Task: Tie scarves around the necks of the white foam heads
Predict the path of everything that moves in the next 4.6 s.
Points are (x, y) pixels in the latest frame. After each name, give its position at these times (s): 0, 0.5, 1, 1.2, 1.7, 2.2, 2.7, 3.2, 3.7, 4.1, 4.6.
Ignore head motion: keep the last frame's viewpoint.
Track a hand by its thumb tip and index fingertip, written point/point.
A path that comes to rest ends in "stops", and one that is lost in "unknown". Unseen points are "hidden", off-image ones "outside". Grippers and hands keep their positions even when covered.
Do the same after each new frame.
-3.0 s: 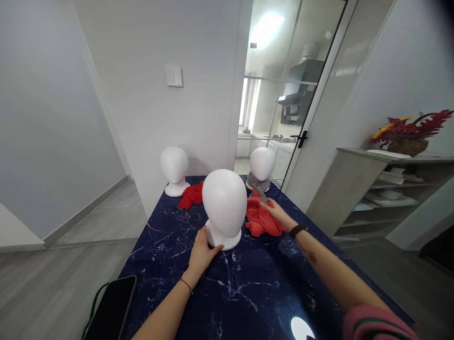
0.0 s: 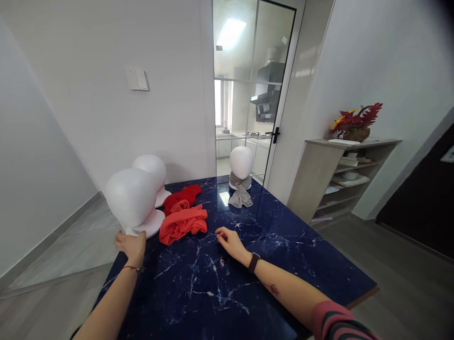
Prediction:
white foam head: (241, 165) (241, 165) (241, 165) (241, 165) (241, 165) (241, 165) (240, 165) (240, 166) (242, 192) (215, 217) (216, 218)
gray scarf: (240, 192) (240, 192) (240, 192) (240, 192) (240, 192) (240, 192) (236, 187) (234, 188) (238, 223) (225, 262) (225, 266)
left hand: (142, 230)/(122, 231) (211, 248)/(216, 248) (212, 252)/(216, 256) (212, 252)/(216, 256) (212, 253)/(216, 257) (211, 253)/(216, 257) (211, 255)/(216, 259) (211, 254)/(217, 258) (214, 245)/(208, 227) (214, 250)/(202, 225) (210, 253)/(202, 226)
right hand: (219, 236)/(214, 234) (223, 231)/(220, 232) (222, 230)/(219, 232) (222, 231)/(219, 232) (233, 211)/(232, 213) (239, 188)/(244, 184) (236, 187)/(241, 182) (240, 186)/(240, 185) (245, 224)/(248, 225) (226, 259)/(228, 255) (228, 248)/(226, 247)

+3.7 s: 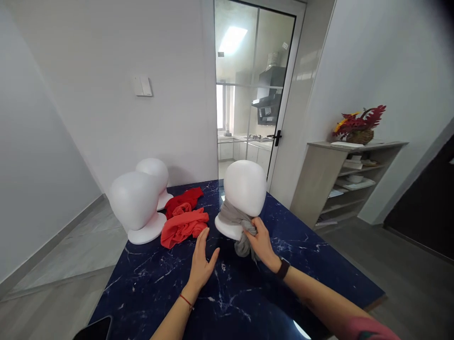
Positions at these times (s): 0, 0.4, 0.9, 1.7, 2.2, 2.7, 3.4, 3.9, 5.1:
white foam head: (243, 195) (217, 220) stops
gray scarf: (240, 228) (226, 263) (226, 266) stops
left hand: (215, 249)/(210, 231) (216, 254)/(204, 229) (212, 257)/(204, 229) (213, 256)/(202, 229) (215, 255)/(203, 229) (215, 255)/(202, 229) (215, 255)/(202, 229) (215, 254)/(202, 228) (214, 265)/(219, 264)
right hand: (247, 228)/(250, 229) (227, 263)/(229, 260) (230, 252)/(228, 252) (229, 268)/(221, 260) (227, 272)/(220, 269) (227, 270)/(222, 268) (227, 273)/(224, 270) (227, 272)/(223, 267) (230, 274)/(225, 266)

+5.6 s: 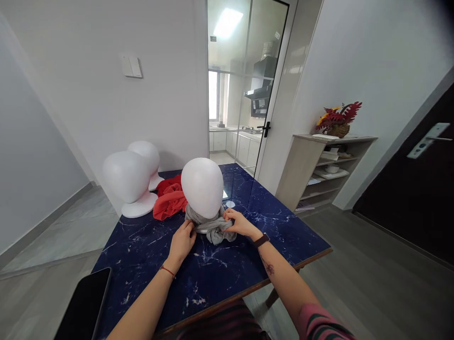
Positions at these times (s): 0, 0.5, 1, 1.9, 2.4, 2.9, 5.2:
gray scarf: (212, 228) (210, 221) (203, 225) (205, 222) (196, 228) (218, 230) (240, 209)
left hand: (193, 231)/(196, 230) (181, 228)/(183, 227) (175, 225)/(180, 219) (201, 228)/(193, 215) (201, 229)/(193, 216) (200, 229)/(193, 216) (204, 211)/(191, 197)
right hand: (223, 231)/(228, 226) (239, 205)/(241, 205) (244, 202)/(242, 202) (234, 188)/(236, 185) (213, 158)/(212, 153) (206, 181)/(199, 179) (244, 203)/(241, 198)

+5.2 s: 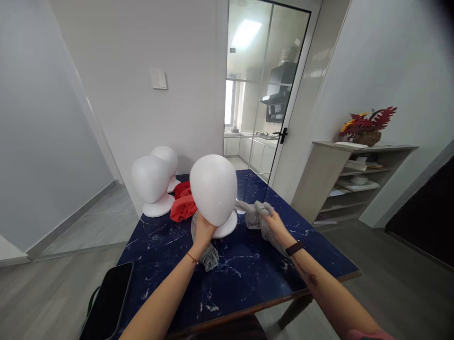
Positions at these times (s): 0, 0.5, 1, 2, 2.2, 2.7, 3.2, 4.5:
white foam head: (214, 194) hidden hidden (146, 217) stops
gray scarf: (255, 217) (230, 227) (203, 238) (208, 238) stops

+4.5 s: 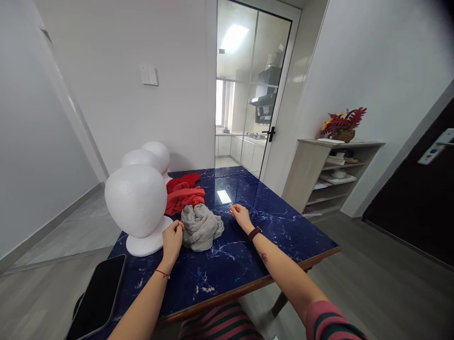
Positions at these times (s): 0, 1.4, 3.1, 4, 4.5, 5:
white foam head: (138, 207) (138, 207) (138, 207) (181, 197) (203, 192) (203, 193)
gray scarf: (201, 227) (201, 227) (207, 228) (237, 202) (244, 205) (245, 203)
left hand: (180, 227)/(184, 231) (181, 227)/(184, 231) (176, 241)/(174, 245) unknown
right hand: (231, 206)/(231, 213) (231, 206)/(231, 212) (212, 232)/(209, 222) (241, 197)/(234, 196) (243, 203)/(250, 194) (239, 212)/(238, 209)

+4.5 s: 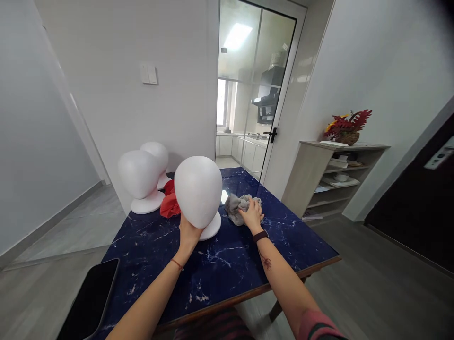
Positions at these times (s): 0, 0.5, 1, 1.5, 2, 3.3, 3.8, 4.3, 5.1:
gray scarf: (242, 209) (243, 207) (241, 207) (242, 209) (244, 210) (243, 235) (260, 221) (283, 233) (248, 254)
left hand: (208, 220)/(190, 204) (208, 220)/(190, 207) (211, 222)/(193, 208) (212, 221)/(194, 206) (212, 231)/(204, 227) (204, 266)/(212, 265) (202, 273)/(210, 278) (218, 282)/(221, 284) (216, 279)/(224, 284)
right hand: (241, 207)/(249, 198) (237, 216)/(236, 213) (250, 197)/(245, 201) (259, 197)/(253, 198) (263, 196)/(258, 198) (278, 229)/(274, 228) unknown

